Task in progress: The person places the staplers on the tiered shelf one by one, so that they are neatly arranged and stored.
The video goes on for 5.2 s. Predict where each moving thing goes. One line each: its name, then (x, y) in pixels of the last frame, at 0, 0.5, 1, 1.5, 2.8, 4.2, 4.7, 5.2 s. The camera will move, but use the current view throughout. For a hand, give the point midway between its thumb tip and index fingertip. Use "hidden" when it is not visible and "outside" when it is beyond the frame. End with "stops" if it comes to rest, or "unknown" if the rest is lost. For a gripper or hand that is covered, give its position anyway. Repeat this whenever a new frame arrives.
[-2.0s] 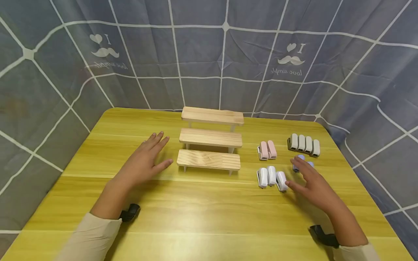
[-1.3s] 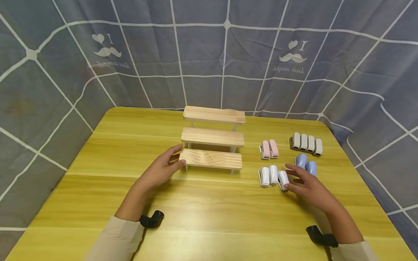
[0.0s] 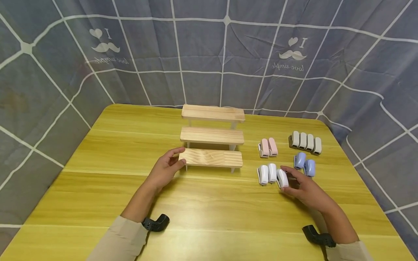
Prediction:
white mini stapler: (282, 179) (283, 179) (282, 179) (282, 178) (283, 161) (246, 137) (237, 130) (231, 118)
right hand: (279, 178) (279, 179) (279, 179) (280, 178) (281, 161) (244, 137) (235, 130) (229, 118)

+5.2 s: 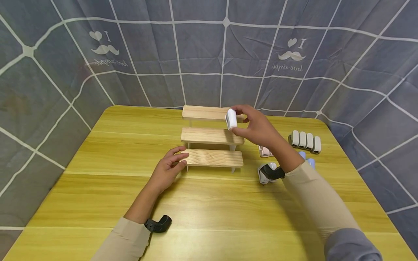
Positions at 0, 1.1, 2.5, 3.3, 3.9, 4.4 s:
white mini stapler: (231, 120) (206, 111) (193, 106) stops
right hand: (229, 120) (203, 111) (189, 106) (191, 106) (199, 105) (225, 117)

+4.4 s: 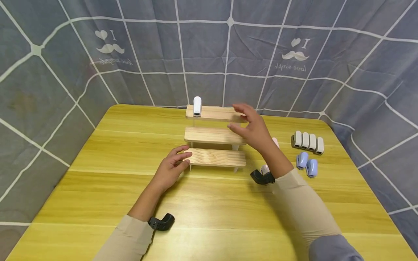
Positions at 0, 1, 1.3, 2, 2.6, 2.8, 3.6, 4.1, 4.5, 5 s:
right hand: (228, 116) (272, 159) (274, 165) (273, 170) (272, 171) (272, 171) (272, 171) (272, 171) (273, 170) (274, 167)

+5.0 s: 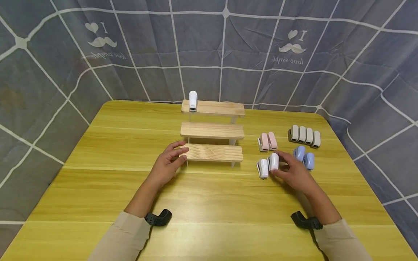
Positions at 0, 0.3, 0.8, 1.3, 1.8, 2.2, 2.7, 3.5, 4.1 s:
white mini stapler: (274, 162) (274, 160) (274, 156) (272, 149) (269, 138) (265, 128) (251, 115) (234, 106) (220, 101)
right hand: (271, 162) (272, 158) (271, 156) (270, 147) (266, 136) (262, 126) (249, 113) (231, 104) (217, 99)

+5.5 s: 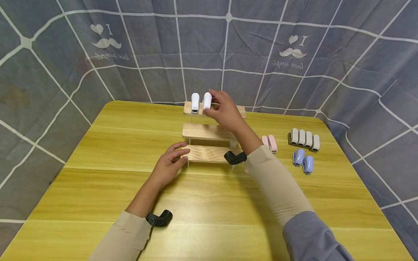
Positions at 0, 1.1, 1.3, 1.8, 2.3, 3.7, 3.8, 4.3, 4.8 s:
right hand: (204, 100) (203, 101) (203, 101) (203, 100) (204, 100) (262, 148) (263, 151) (261, 163) (262, 167)

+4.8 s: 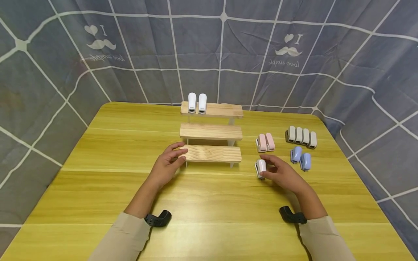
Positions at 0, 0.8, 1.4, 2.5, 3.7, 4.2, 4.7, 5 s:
white mini stapler: (261, 169) (261, 169) (260, 168) (260, 167) (261, 150) (257, 139) (249, 131) (243, 127)
right hand: (258, 165) (257, 167) (257, 167) (257, 165) (260, 149) (254, 137) (247, 129) (240, 125)

